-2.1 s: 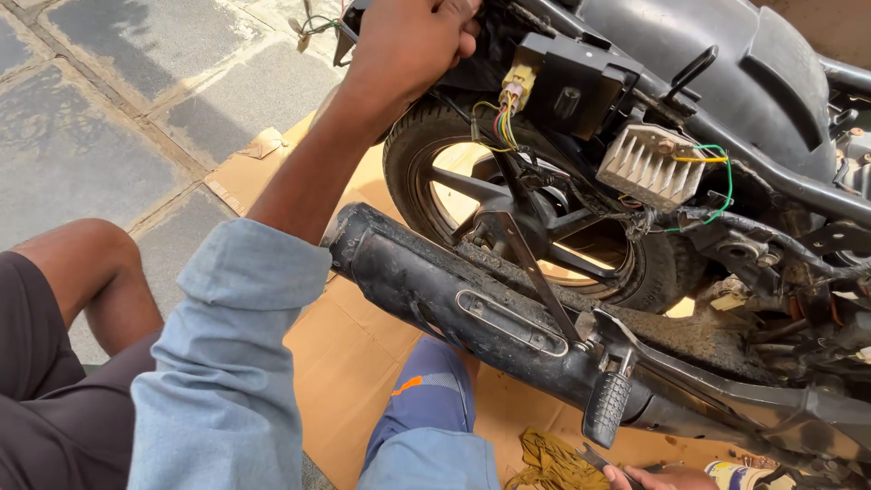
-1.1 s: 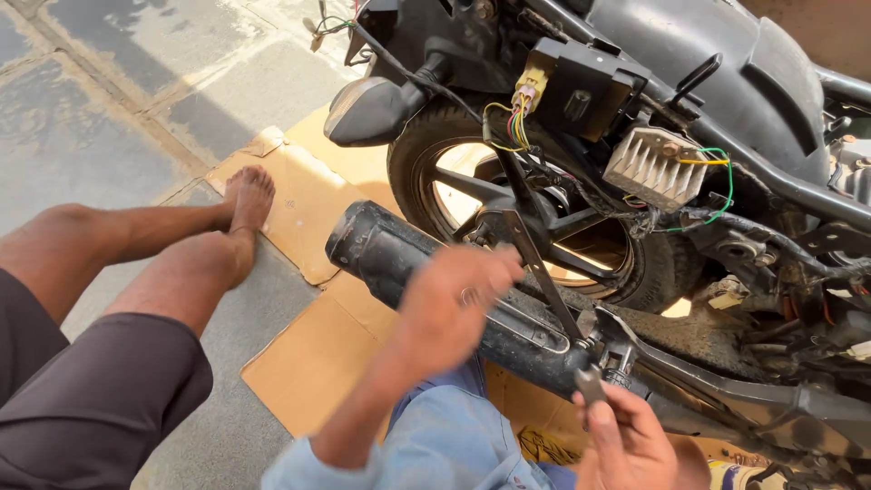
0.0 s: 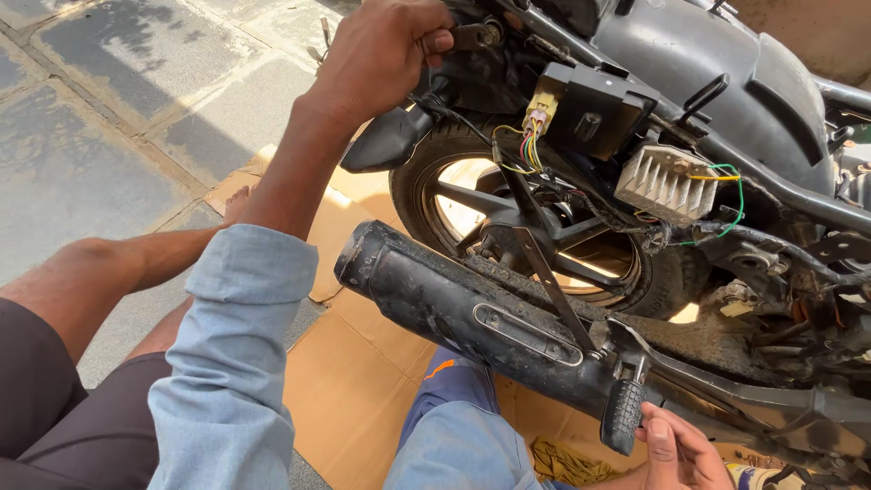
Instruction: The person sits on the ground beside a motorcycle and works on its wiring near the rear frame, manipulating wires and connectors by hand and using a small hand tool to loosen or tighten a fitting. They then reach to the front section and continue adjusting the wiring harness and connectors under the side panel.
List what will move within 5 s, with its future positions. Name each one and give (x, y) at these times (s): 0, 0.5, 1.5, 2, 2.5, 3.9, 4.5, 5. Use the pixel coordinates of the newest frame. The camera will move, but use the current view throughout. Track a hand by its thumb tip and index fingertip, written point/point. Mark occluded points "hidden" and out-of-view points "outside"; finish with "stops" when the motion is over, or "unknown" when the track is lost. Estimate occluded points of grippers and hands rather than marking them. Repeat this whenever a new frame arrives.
flat dark metal spanner: (456, 39) (461, 38) hidden hidden hidden (484, 223) (501, 186) (495, 152)
right hand: (660, 419)/(656, 415) (635, 408)/(632, 402) (631, 429)/(628, 423) (662, 438)/(668, 430) (690, 443)/(690, 434) (474, 249)/(470, 241) (488, 208)/(484, 203) (477, 176)/(486, 169)

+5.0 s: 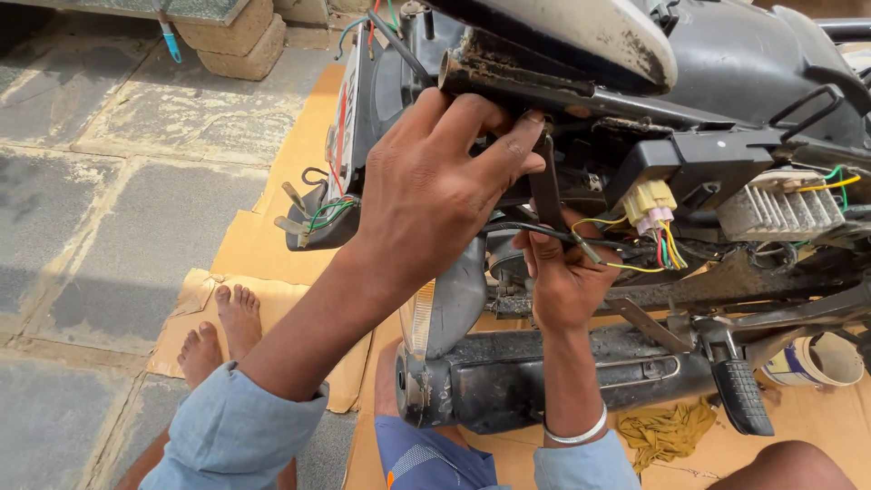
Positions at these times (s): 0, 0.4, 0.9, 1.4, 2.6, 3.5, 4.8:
flat dark metal spanner: (546, 191) (557, 174) (529, 176) (515, 188) (538, 179) stops
left hand: (537, 167)/(539, 118) (544, 153)/(541, 119) (534, 147)/(538, 121) (536, 148)/(538, 124) (537, 162)/(535, 122) (526, 151)/(537, 120) (519, 146)/(539, 119)
right hand: (540, 228)/(538, 212) (580, 210)/(582, 208) (529, 213)/(540, 212) (515, 225)/(517, 218) (567, 226)/(573, 222) (576, 222)/(574, 213) (565, 227)/(550, 213)

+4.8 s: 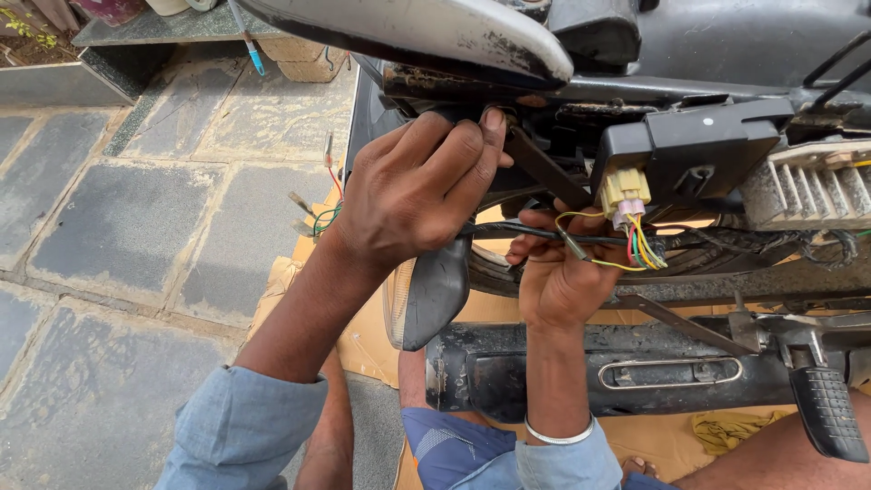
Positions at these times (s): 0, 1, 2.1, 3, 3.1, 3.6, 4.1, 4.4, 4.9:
flat dark metal spanner: (547, 169) (526, 159) (511, 200) (334, 193) (402, 193) (464, 143) (454, 134) (466, 123) (458, 141)
left hand: (487, 144)/(498, 114) (484, 146)/(496, 110) (513, 221)/(485, 190) (373, 207)/(355, 181) (343, 209)/(341, 170) (449, 155)/(443, 130) (434, 140)/(410, 144) (441, 117)/(405, 95) (432, 160)/(427, 153)
right hand: (581, 220)/(565, 205) (537, 206)/(546, 196) (514, 270)/(499, 259) (470, 322)/(477, 300) (470, 342)/(477, 328) (495, 350)/(499, 342) (458, 224)/(486, 165) (479, 197)/(509, 141) (476, 199)/(496, 143)

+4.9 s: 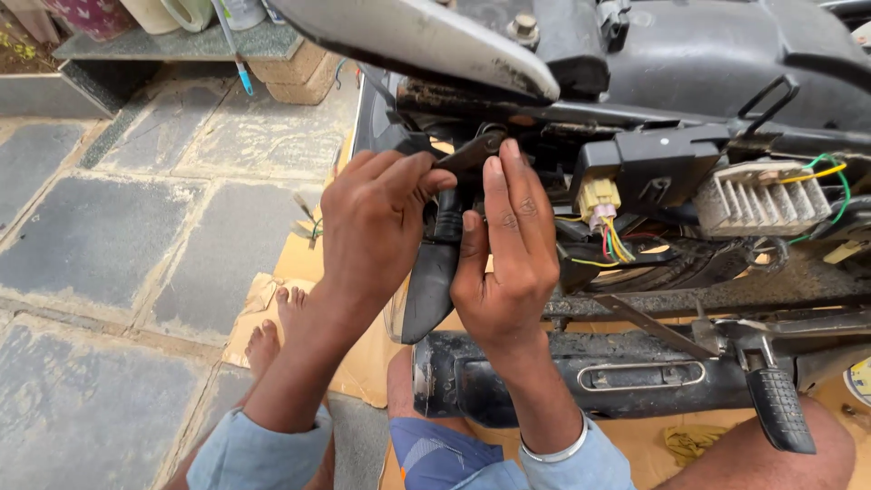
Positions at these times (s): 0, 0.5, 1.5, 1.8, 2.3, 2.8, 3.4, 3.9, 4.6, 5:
flat dark metal spanner: (460, 157) (460, 154) (459, 158) (461, 160) (462, 159) (457, 155) (451, 146) (457, 165) (451, 167) (447, 169)
left hand: (435, 173)/(432, 166) (432, 174)/(438, 174) (425, 183)/(430, 169) (435, 181)/(437, 172) (448, 178)/(440, 173) (438, 164)/(424, 164) (437, 156)/(408, 146) (447, 182)/(437, 176) (457, 134)/(411, 140) (436, 178)/(403, 181)
right hand: (475, 209)/(495, 159) (453, 209)/(492, 148) (453, 213)/(494, 150) (452, 213)/(489, 147) (456, 212)/(490, 148) (447, 216)/(489, 148) (441, 215)/(481, 154) (448, 218)/(483, 154) (437, 219)/(489, 152) (438, 221)/(480, 154)

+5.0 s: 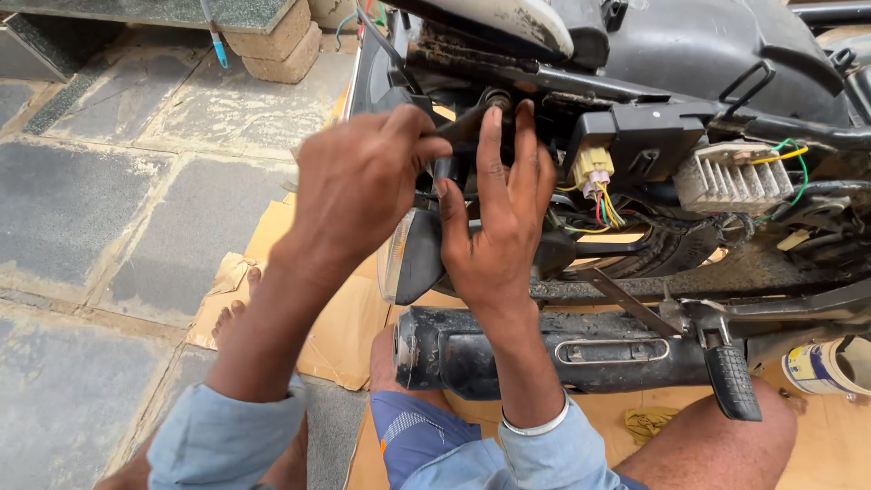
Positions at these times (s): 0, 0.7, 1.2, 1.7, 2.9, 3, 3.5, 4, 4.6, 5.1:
flat dark metal spanner: (460, 127) (459, 129) (457, 125) (455, 130) hidden hidden (455, 127) (464, 117) (439, 141) (443, 143)
left hand: (450, 135)/(417, 136) (446, 144)/(431, 139) (453, 135)/(437, 128) (444, 131)/(431, 136) (455, 146)/(445, 116) (453, 140)/(442, 115) (460, 150)/(453, 105) (463, 118)/(428, 116) (453, 156)/(431, 141) (462, 158)/(437, 144)
right hand: (445, 179)/(492, 114) (452, 181)/(490, 118) (443, 191)/(493, 118) (453, 191)/(484, 129) (526, 188)/(531, 169) (522, 186)/(529, 165) (517, 193)/(513, 188) (515, 191)/(509, 189) (513, 191)/(507, 195) (512, 190)/(505, 187)

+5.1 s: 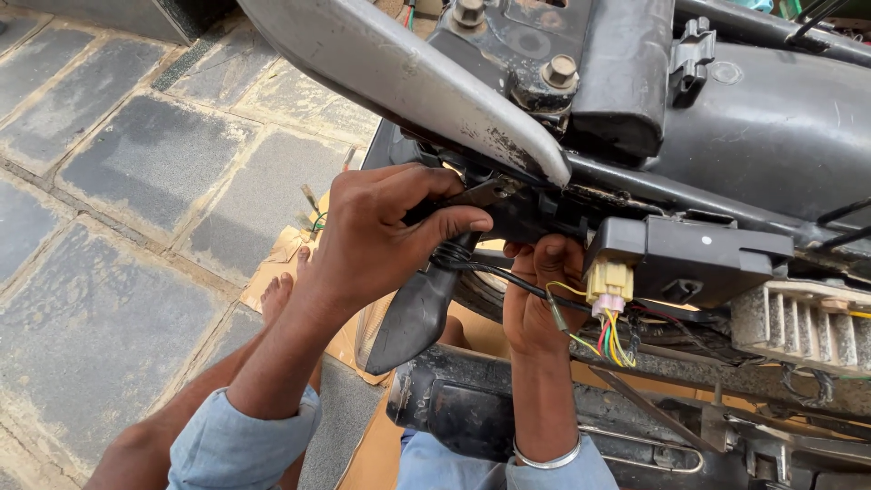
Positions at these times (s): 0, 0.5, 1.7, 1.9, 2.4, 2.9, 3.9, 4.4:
flat dark metal spanner: (465, 199) (491, 188) (484, 192) (490, 185) (483, 191) (493, 188) (484, 195) hidden
left hand: (486, 221)/(458, 199) (487, 199)/(446, 204) (492, 212)/(465, 198) (483, 201)/(459, 185) (480, 204)/(461, 189) (498, 204)/(477, 194) (498, 215)/(472, 211) (474, 197)/(456, 196)

